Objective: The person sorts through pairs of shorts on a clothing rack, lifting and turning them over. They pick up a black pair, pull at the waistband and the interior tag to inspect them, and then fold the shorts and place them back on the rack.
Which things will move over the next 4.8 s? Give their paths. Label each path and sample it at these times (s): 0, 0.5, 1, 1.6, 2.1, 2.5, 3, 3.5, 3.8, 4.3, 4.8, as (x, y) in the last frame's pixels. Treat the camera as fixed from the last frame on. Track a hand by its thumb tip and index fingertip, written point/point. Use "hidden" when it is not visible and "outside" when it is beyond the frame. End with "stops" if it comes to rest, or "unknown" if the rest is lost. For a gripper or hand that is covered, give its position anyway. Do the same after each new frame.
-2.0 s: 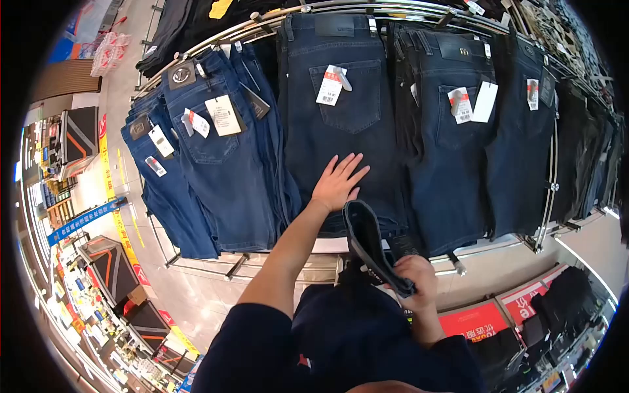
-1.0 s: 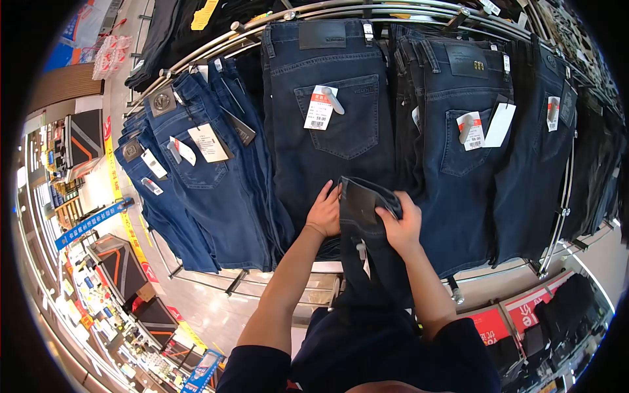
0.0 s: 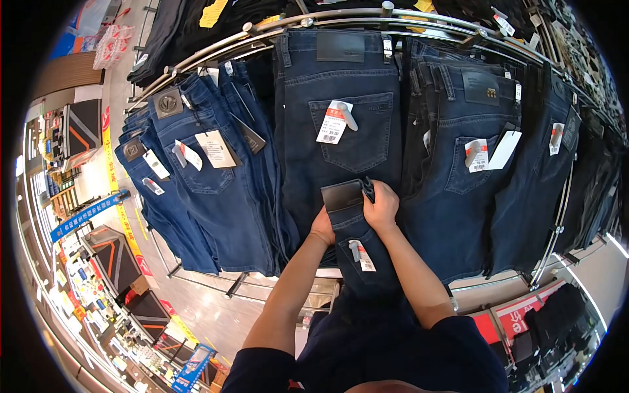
dark denim shorts: (364, 251) (361, 251) (362, 257) (364, 316) (361, 346) (352, 325) (367, 202) (333, 204) (336, 210) (336, 209) (336, 222)
left hand: (355, 221)/(358, 204) (354, 222)/(359, 204) (353, 225)/(357, 206) (342, 243)/(359, 223) (297, 379)/(295, 361) (304, 357)/(300, 340) (246, 164)/(229, 119) (316, 284)/(308, 268) (316, 282)/(314, 270) (320, 286)/(324, 274) (347, 295)/(358, 283)
right hand: (365, 191)/(370, 183) (363, 190)/(368, 182) (362, 188)/(368, 182) (373, 328)/(384, 319) outside outside/(392, 379) (374, 57)/(417, 6) (367, 291)/(368, 278) (365, 294)/(358, 285) (366, 275)/(368, 267) (344, 296)/(345, 289)

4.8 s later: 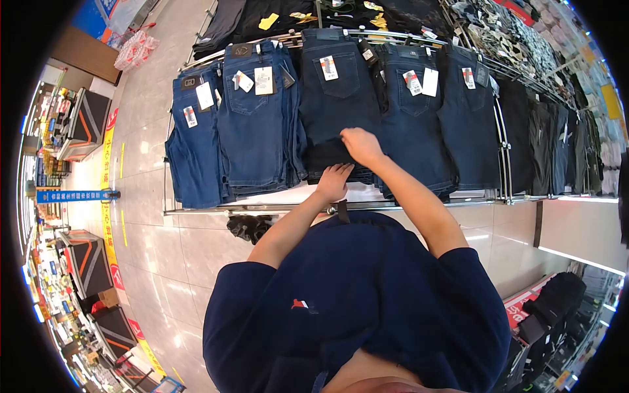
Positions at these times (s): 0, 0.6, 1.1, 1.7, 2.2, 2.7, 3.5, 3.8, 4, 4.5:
left hand: (343, 183)/(352, 165) (337, 186)/(344, 175) (330, 171)/(321, 149) (317, 163)/(319, 155) (324, 157)/(322, 144) (348, 181)/(357, 157) (357, 191)/(356, 167) (414, 212)/(414, 198) (451, 241)/(457, 234) (524, 230)/(522, 229)
right hand: (345, 139)/(345, 136) (356, 174)/(348, 165) (375, 169)/(377, 156) (371, 165)/(370, 155) (371, 174)/(372, 165) (369, 191)/(368, 168) (435, 251)/(435, 247) (413, 299)/(412, 296) (393, 312)/(394, 312) (443, 307)/(441, 306)

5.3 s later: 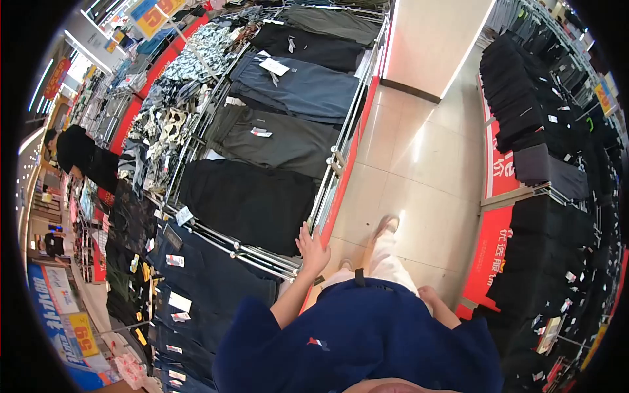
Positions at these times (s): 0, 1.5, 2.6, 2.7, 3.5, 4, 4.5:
black elastic-waist shorts: (308, 47) (308, 47) (307, 44) (308, 43) (307, 43) (324, 15) (336, 32)
left hand: (326, 246)/(315, 226) (377, 71)/(366, 58) (364, 66)/(363, 69) (367, 65)/(367, 68) (355, 50)/(352, 54) (326, 23)/(333, 23) (338, 27)/(341, 26)
right hand: (417, 294)/(417, 293) (452, 123)/(452, 127) (345, 49)/(339, 50) (342, 46)/(342, 48) (342, 46)/(343, 46) (346, 0)/(346, 5) (338, 23)/(347, 25)

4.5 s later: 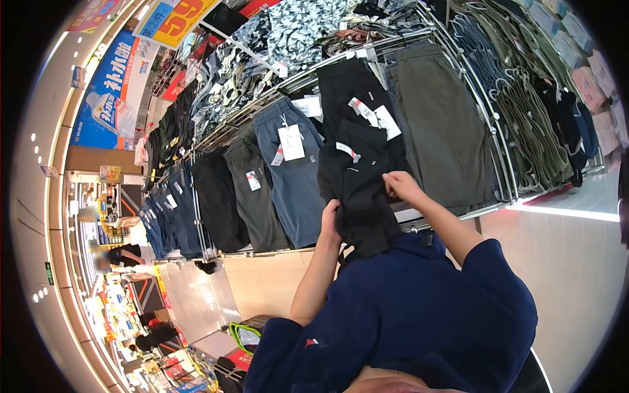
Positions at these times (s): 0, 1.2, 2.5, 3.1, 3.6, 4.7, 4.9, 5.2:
black elastic-waist shorts: (362, 185) (351, 196) (331, 375) (355, 386) (357, 391) (382, 370) (369, 378) outside
left hand: (341, 198)/(355, 196) (328, 254)/(330, 244) (330, 382)/(324, 359) (390, 362)/(348, 357) (377, 368)/(347, 362) (389, 371)/(377, 352) (367, 383)/(358, 360) (335, 384)/(324, 364)
right hand: (383, 175)/(388, 190) (388, 161)/(355, 173) (364, 322)/(349, 316) (379, 370)/(352, 352) (381, 366)/(355, 359) (376, 322)/(355, 312) (363, 327)/(356, 323) (399, 385)/(389, 391)

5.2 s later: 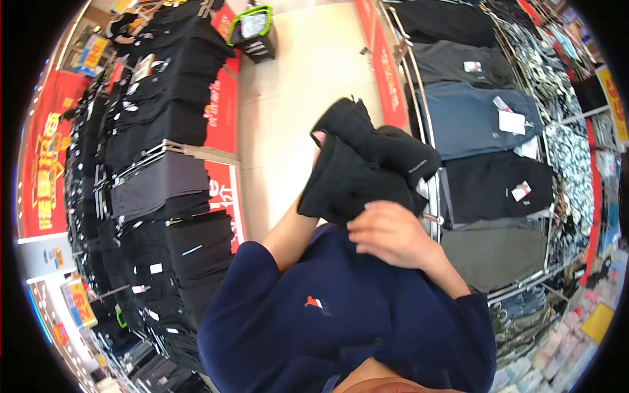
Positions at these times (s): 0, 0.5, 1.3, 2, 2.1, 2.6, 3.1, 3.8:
black elastic-waist shorts: (364, 169) (332, 159) (375, 96) (357, 41) (348, 6) (348, 22) (319, 5) (299, 23)
left hand: (353, 142)/(362, 121) (324, 113)/(363, 118) (316, 112)/(335, 113) (308, 81)/(316, 88) (307, 68)/(315, 73) (315, 17)/(334, 17) outside outside
right hand: (363, 243)/(358, 232) (360, 139)/(361, 118) (418, 76)/(415, 67) outside outside (321, 44)/(320, 43) (343, 41)/(321, 21) (342, 36)/(335, 48)

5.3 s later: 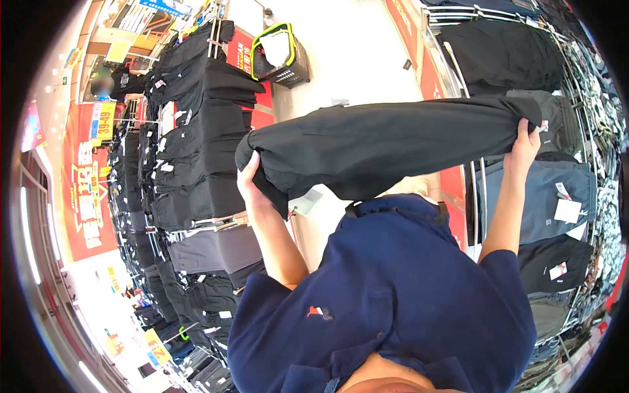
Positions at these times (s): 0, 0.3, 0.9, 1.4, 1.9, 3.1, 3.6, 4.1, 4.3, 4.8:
black elastic-waist shorts: (374, 145) (368, 143) (389, 137) (384, 158) (408, 186) (416, 129) (394, 102) (344, 71) (318, 66) (295, 57)
left hand: (254, 152)/(255, 136) (246, 153)/(253, 140) (284, 148)/(293, 127) (370, 154)/(367, 138) (394, 207)/(392, 199) (307, 131)/(308, 134) (290, 106)/(290, 103) (270, 94)/(271, 88) (263, 92)/(257, 79) (260, 84)/(261, 70)
right hand: (525, 118)/(522, 109) (511, 120)/(509, 111) (490, 119)/(484, 109) (398, 152)/(392, 155) (403, 164)/(384, 128) (500, 100)/(500, 85) (473, 61)/(471, 56) (445, 31)/(444, 25) (402, 10)/(402, 6) (353, 17)/(342, 4)

